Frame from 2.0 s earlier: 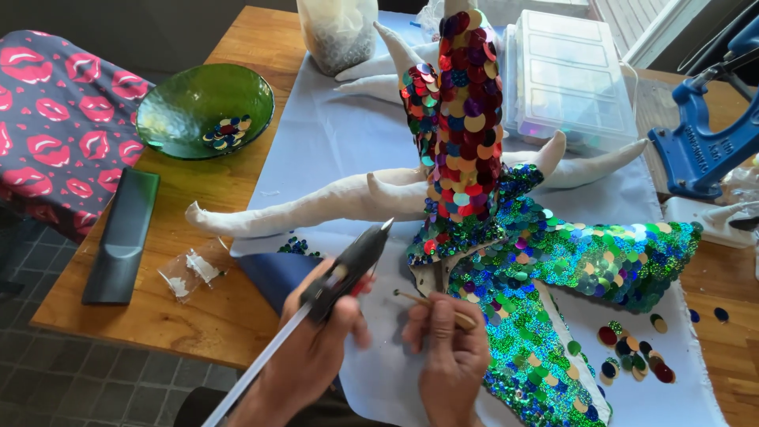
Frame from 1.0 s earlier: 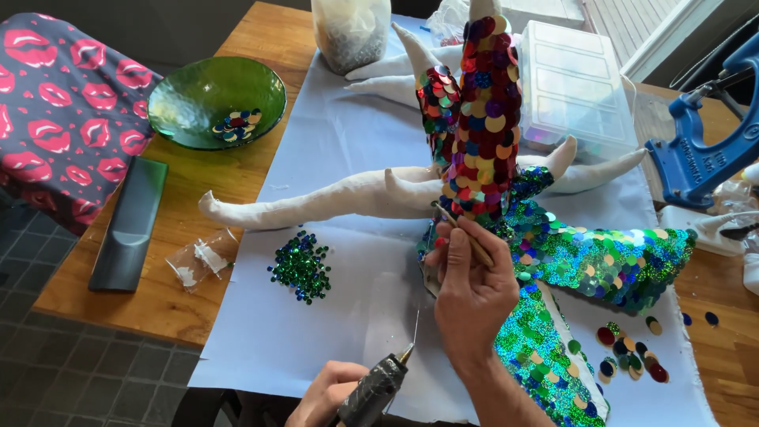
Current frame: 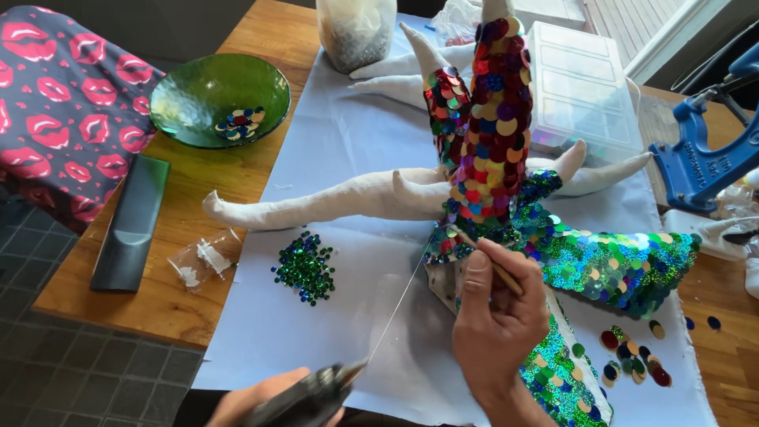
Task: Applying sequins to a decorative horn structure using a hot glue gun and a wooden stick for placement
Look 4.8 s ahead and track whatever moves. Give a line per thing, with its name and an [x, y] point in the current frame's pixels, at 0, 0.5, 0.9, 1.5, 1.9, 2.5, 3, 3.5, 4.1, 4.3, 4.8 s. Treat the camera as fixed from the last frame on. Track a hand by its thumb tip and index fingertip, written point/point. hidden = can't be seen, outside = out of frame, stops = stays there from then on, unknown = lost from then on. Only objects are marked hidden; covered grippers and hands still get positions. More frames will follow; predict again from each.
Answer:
black hot glue gun: [306, 401] [247, 314] [251, 365] [239, 321] [248, 323] [327, 307] [401, 244] [401, 240] [399, 240] [397, 242] [394, 244]
thin wooden stick: [490, 261] [411, 315] [360, 350] [329, 289] [322, 293] [423, 310] [475, 322] [478, 319] [483, 260] [479, 252] [479, 249]
left hand: [322, 420]/[332, 411] [247, 363]/[267, 351] [242, 346]/[297, 352] [245, 353]/[272, 318] [254, 350]/[284, 318] [329, 348]/[353, 320] [406, 264]/[419, 275] [407, 258]/[413, 280] [406, 263]/[414, 272] [403, 265]/[413, 272] [401, 267]/[409, 275]
right hand: [473, 260]/[474, 248] [488, 356]/[486, 368] [352, 336]/[361, 348] [314, 292]/[313, 294] [309, 293]/[306, 293] [420, 307]/[413, 300] [472, 319]/[466, 307] [473, 315]/[467, 304] [477, 259]/[477, 246] [470, 248]/[470, 235] [469, 246]/[471, 232]

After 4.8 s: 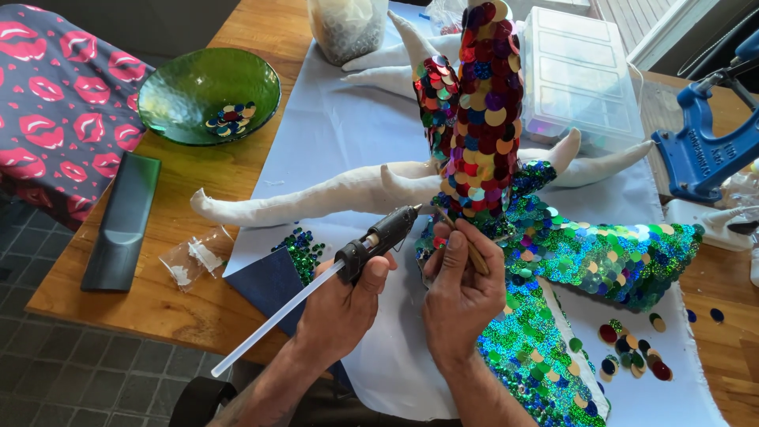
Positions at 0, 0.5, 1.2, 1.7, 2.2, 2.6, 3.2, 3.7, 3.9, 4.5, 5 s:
black hot glue gun: [377, 240] [314, 294] [281, 344] [240, 354] [199, 337] [147, 315] [232, 329] [390, 225] [403, 215] [399, 208] [393, 211]
thin wooden stick: [465, 243] [457, 268] [455, 242] [421, 279] [353, 279] [342, 277] [368, 268] [464, 291] [500, 291] [518, 252] [486, 214]
left hand: [383, 263]/[395, 271] [320, 322]/[336, 305] [280, 373]/[314, 344] [207, 381]/[257, 362] unknown
right hand: [454, 240]/[456, 226] [448, 267]/[449, 253] [446, 241]/[448, 228] [396, 271]/[399, 260] [331, 276]/[338, 290] [326, 279]/[328, 282] [348, 270]/[343, 280] [464, 282]/[445, 285] [508, 281]/[485, 280] [516, 243]/[504, 237] [478, 210]/[475, 199]

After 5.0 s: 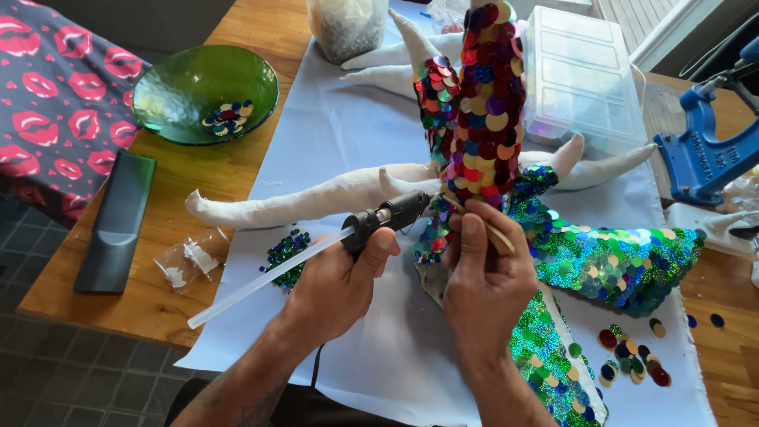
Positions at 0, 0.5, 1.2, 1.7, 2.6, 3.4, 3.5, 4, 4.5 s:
black hot glue gun: [387, 218] [378, 221] [373, 223] [371, 224] [171, 339] [232, 331] [238, 326] [306, 309] [389, 230]
thin wooden stick: [480, 223] [472, 218] [473, 220] [470, 220] [353, 283] [350, 272] [354, 273] [398, 304] [443, 316]
small green sequin: hidden hidden hidden hidden hidden [319, 274] [321, 273] [362, 288] [406, 287]
left hand: [384, 235]/[394, 259] [374, 227]/[386, 266] [370, 228]/[377, 274] [365, 234]/[378, 269] [124, 383]/[228, 353] [209, 366]/[276, 336] [215, 363]/[282, 334] [295, 339]/[332, 322] [387, 243]/[393, 282]
right hand: [473, 219]/[470, 207] [470, 211]/[464, 200] [469, 210]/[463, 200] [468, 215]/[462, 204] [339, 282]/[337, 290] [335, 271]/[330, 269] [342, 269]/[336, 271] [390, 298]/[383, 292] [439, 311]/[430, 300]

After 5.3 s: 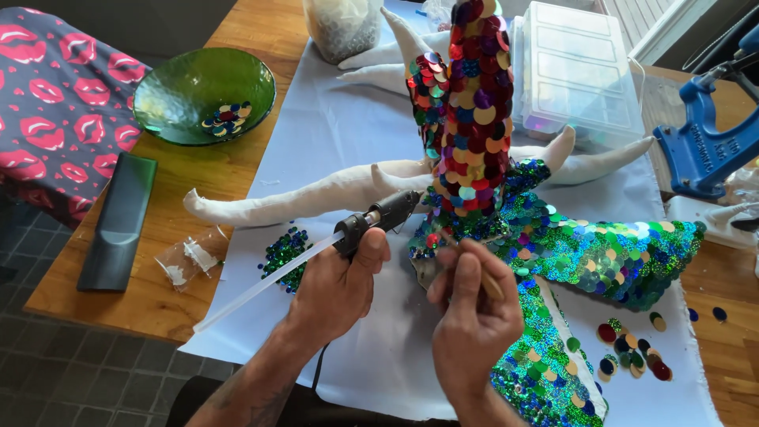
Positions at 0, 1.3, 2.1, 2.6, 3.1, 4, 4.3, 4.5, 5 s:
black hot glue gun: [377, 219] [376, 222] [351, 249] [251, 304] [153, 359] [205, 331] [206, 326] [251, 309] [372, 236]
thin wooden stick: [474, 267] [461, 230] [458, 231] [542, 244] [391, 368] [306, 285] [330, 273] [381, 270] [495, 258]
left hand: [375, 233]/[382, 267] [373, 239]/[390, 258] [347, 267]/[370, 287] unknown
right hand: [467, 262]/[463, 245] [455, 228]/[456, 211] [451, 229]/[453, 212] [507, 235]/[519, 222] [379, 373]/[380, 389] [293, 288]/[290, 283] [319, 276]/[311, 274] [380, 266]/[370, 264] [493, 253]/[487, 243]

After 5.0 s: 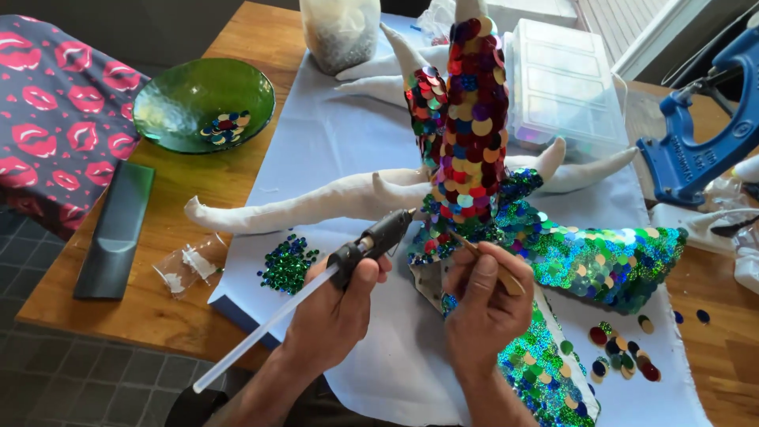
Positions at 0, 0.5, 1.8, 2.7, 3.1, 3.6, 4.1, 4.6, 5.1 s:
black hot glue gun: [370, 243] [381, 234] [361, 249] [240, 328] [251, 325] [350, 277] [378, 241] [375, 238] [371, 238]
thin wooden stick: [489, 263] [476, 247] [453, 238] [344, 280] [351, 281] [454, 298] [474, 255] [460, 242] [452, 238]
left hand: [370, 262]/[387, 268] [380, 249]/[388, 274] [360, 267]/[375, 278] [231, 350]/[271, 340] [242, 354]/[285, 338] [345, 301]/[367, 302] [379, 258]/[390, 272] [377, 257]/[378, 278] [372, 255]/[383, 267]
right hand: [487, 259]/[481, 250] [473, 246]/[470, 234] [449, 239]/[447, 223] [334, 284]/[330, 277] [342, 282]/[335, 275] [441, 285]/[438, 272] [471, 255]/[466, 243] [453, 244]/[450, 229] [444, 238]/[442, 222]

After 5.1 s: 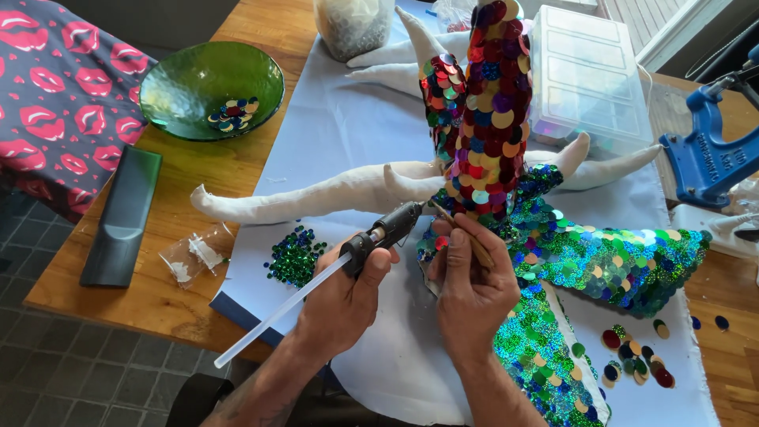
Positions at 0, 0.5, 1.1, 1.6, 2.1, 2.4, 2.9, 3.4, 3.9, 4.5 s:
black hot glue gun: [382, 234] [387, 236] [355, 268] [294, 327] outside [68, 378] [199, 323] [198, 325] [212, 321] [278, 314]
thin wooden stick: [466, 236] [467, 239] [465, 246] [457, 273] [362, 279] [333, 276] [314, 271] [322, 271] [355, 274] [384, 289]
left hand: [383, 252]/[393, 264] [387, 253]/[396, 267] [351, 291]/[381, 291] [267, 371]/[332, 338] outside [54, 400]/[141, 369] [179, 359]/[246, 326] [180, 358]/[245, 326] [192, 356]/[257, 326] [313, 342]/[308, 331]
right hand: [458, 236]/[456, 219] [461, 241]/[460, 225] [457, 248]/[458, 229] [445, 272]/[441, 256] [343, 282]/[337, 277] [311, 281]/[305, 273] [300, 280]/[300, 278] [304, 278]/[302, 282] [349, 283]/[340, 289] [389, 282]/[374, 284]

